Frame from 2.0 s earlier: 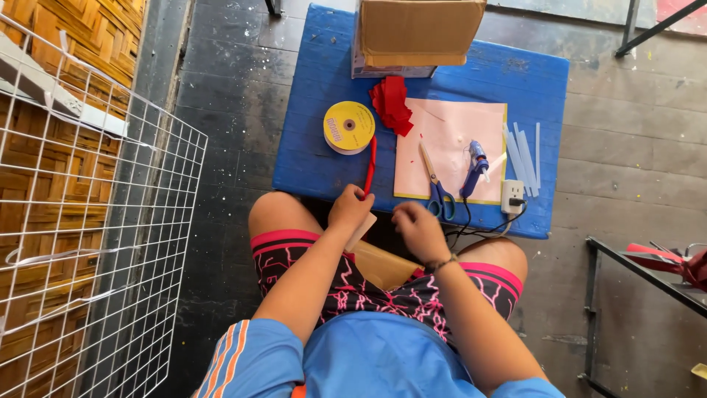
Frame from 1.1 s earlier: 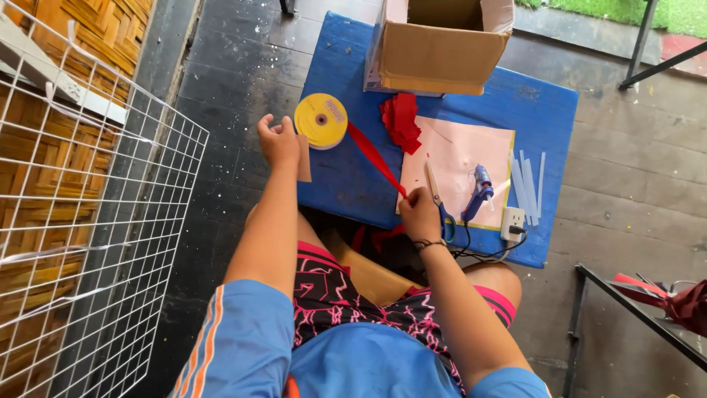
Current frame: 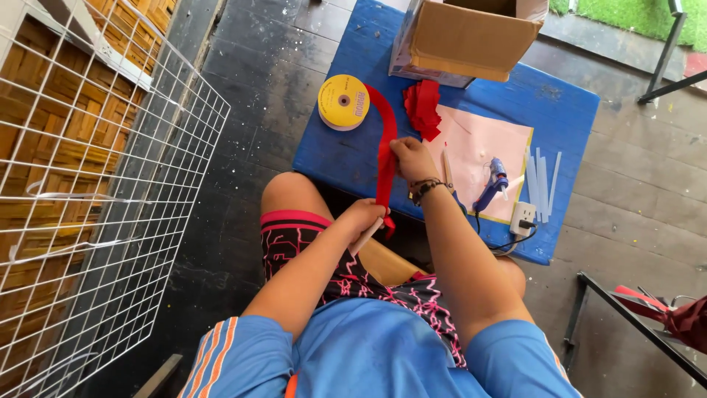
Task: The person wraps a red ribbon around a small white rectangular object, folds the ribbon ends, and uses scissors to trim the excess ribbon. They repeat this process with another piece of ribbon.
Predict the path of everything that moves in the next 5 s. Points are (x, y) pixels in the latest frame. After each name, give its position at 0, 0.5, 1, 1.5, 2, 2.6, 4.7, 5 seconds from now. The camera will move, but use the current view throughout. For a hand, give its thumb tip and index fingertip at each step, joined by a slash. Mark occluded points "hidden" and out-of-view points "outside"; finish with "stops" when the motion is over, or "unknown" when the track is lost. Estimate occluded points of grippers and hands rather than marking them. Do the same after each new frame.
long red ribbon: (386, 166) (402, 166) (349, 156) (401, 213) (407, 173) (402, 242) (481, 308) (465, 358)
small white rectangular card: (367, 235) (368, 269) (352, 234) (369, 200) (373, 237) (365, 205) (332, 312) (334, 294)
left hand: (384, 216)/(392, 211) (390, 257)/(399, 252) (376, 200)/(386, 188) (397, 155)/(407, 143) (420, 196)/(437, 186) (368, 151)/(392, 145) (331, 307)/(335, 277) (331, 286)/(332, 274)
right hand: (390, 141)/(390, 148) (425, 75)/(422, 84) (387, 171)/(374, 189) (401, 310)/(403, 303) (414, 210)/(416, 208) (440, 343)/(445, 334) outside outside

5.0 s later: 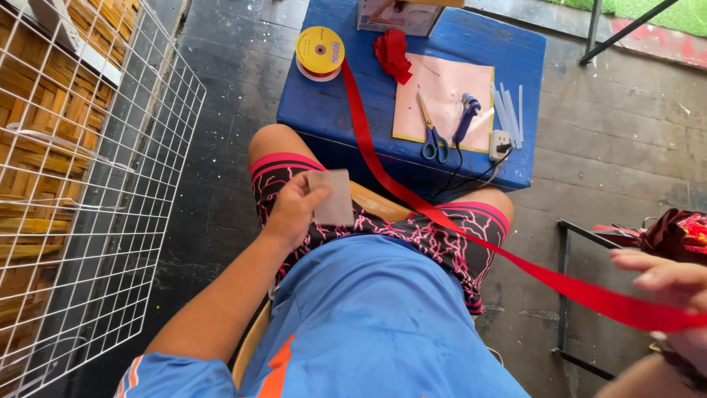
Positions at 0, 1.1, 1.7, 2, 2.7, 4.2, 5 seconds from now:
long red ribbon: (464, 233) (458, 139) (455, 139) (448, 139) (428, 128) (371, 132) (391, 149)
small white rectangular card: (331, 198) (446, 94) (439, 104) (434, 102) (421, 95) (390, 96) (419, 115)
blue-handled scissors: (431, 130) (431, 130) (431, 130) (431, 130) (431, 130) (457, 164) (440, 181)
left hand: (328, 188)/(328, 180) (447, 78)/(458, 70) (455, 109)/(463, 81) (452, 109)/(454, 81) (435, 99)/(432, 85) (392, 119)/(404, 89) (419, 131)/(425, 110)
right hand: (693, 318)/(651, 283) (471, 120)/(529, 72) (472, 98)/(518, 55) (467, 98)/(507, 59) (488, 86)/(486, 82) (440, 204)/(437, 163) (431, 228)/(422, 178)

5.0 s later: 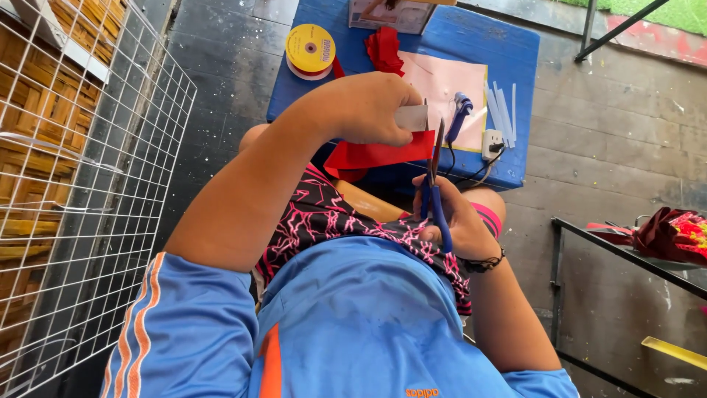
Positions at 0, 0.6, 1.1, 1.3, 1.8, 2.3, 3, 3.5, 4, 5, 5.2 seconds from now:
left hand: (410, 136)/(415, 114) (411, 137)/(421, 102) (412, 138)/(419, 109) (410, 135)/(420, 105) (409, 132)/(405, 126) (408, 129)/(410, 114) (412, 132)/(406, 126) (418, 141)/(404, 137) stops
right hand: (422, 235)/(414, 182) (423, 232)/(416, 186) (420, 229)/(418, 188) (419, 228)/(419, 188) (419, 226)/(421, 191) (420, 228)/(423, 194) (423, 233)/(425, 199) (428, 228)/(423, 190) (422, 221)/(423, 186) stops

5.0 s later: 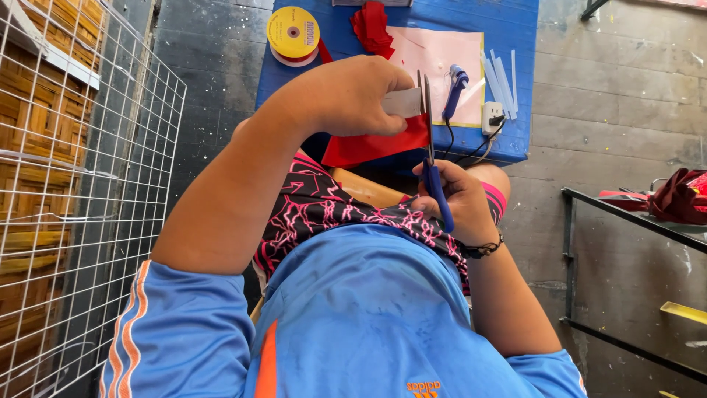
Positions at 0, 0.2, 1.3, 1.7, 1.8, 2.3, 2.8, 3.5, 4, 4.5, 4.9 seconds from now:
long red ribbon: (376, 146) (376, 145) (388, 116) (411, 130) (408, 132) (401, 130) (365, 122) (375, 114) (385, 109) (387, 132) (382, 121)
small white rectangular card: (402, 104) (401, 104) (386, 73) (397, 105) (394, 104) (386, 104) (351, 101) (361, 96) (366, 94) (369, 125) (356, 114)
blue-handled scissors: (430, 159) (430, 159) (466, 156) (502, 80) (489, 73) (469, 72) (415, 120) (403, 121) (377, 124) stops
left hand: (403, 123)/(387, 119) (400, 123)/(383, 119) (404, 86)/(401, 74) (416, 99)/(411, 92) (416, 101)/(412, 93) (404, 92)/(400, 90) (363, 86)/(362, 81) (371, 82)/(369, 75) (375, 70)/(377, 64) (376, 99)/(379, 90) (361, 85)/(362, 80)
right hand: (410, 204)/(417, 173) (411, 206)/(416, 174) (432, 183)/(442, 151) (434, 113)/(455, 89) (425, 107)/(447, 85) (414, 114)/(441, 82) (430, 141)/(428, 126) (399, 108)/(385, 99) (376, 151)/(373, 144) (381, 138)/(388, 131) (381, 166)/(375, 167)

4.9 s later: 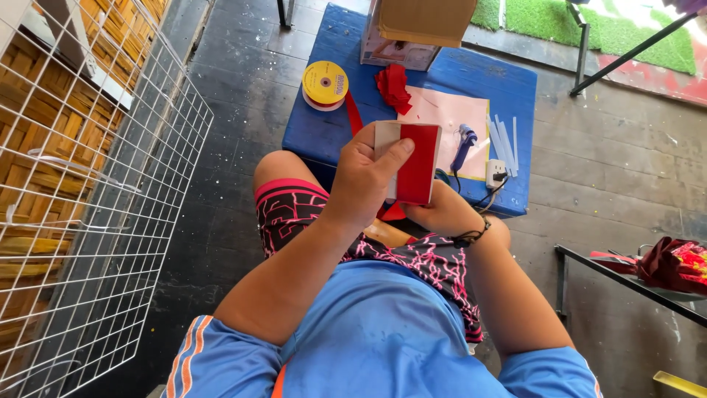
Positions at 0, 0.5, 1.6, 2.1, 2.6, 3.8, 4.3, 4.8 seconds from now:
long red ribbon: (416, 168) (413, 173) (440, 158) (379, 165) (413, 129) (473, 129) (491, 118) (479, 145)
small white rectangular card: (403, 161) (401, 162) (379, 184) (355, 106) (383, 108) (410, 127) (414, 145) (406, 126)
left hand: (412, 139)/(411, 134) (411, 139)/(410, 136) (387, 186)/(378, 191) (372, 103)/(370, 99) (405, 107)/(400, 91) (427, 128)/(423, 115) (434, 146)/(436, 128) (422, 129)/(418, 107)
right hand: (405, 207)/(399, 207) (396, 218)/(393, 219) (513, 118)/(492, 97) (384, 281)/(366, 253) (433, 127)/(435, 129) (491, 93)/(475, 94) (500, 80)/(491, 94) (488, 119)/(461, 107)

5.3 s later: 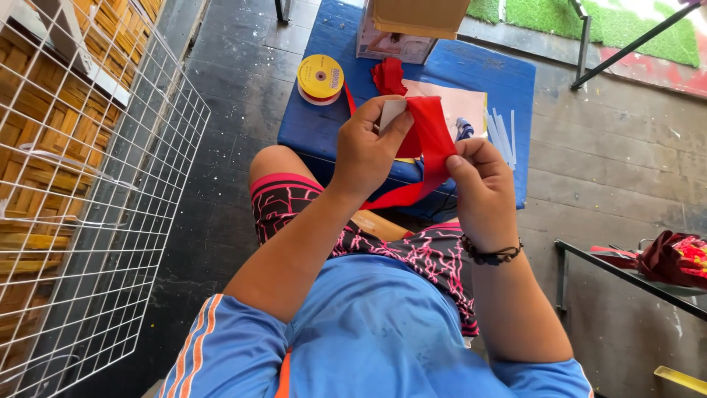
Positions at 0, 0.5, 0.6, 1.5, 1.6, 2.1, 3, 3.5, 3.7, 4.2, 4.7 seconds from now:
long red ribbon: (434, 144) (434, 151) (428, 151) (485, 169) (484, 169) (435, 153) (423, 164) (407, 146) (402, 145) (416, 162) (419, 167)
small white rectangular card: (394, 118) (396, 119) (397, 117) (406, 137) (406, 136) (398, 123) (408, 149) (392, 113) (384, 107) (407, 154) (387, 198)
left hand: (413, 113)/(407, 104) (412, 117)/(405, 109) (412, 114)/(405, 105) (425, 138)/(416, 126) (424, 138)/(416, 126) (413, 120)/(403, 114) (423, 131)/(416, 128) (405, 96)/(406, 95) (393, 92)/(389, 87) (425, 134)/(417, 139) (406, 202)/(396, 193)
right hand: (451, 156)/(448, 156) (449, 164)/(446, 161) (434, 169)/(433, 166) (495, 134)/(487, 121) (494, 133)/(484, 119) (450, 165)/(445, 158) (426, 172)/(422, 181) (397, 203)/(398, 209) (410, 201)/(411, 206) (410, 180)/(412, 175) (445, 121)/(436, 115)

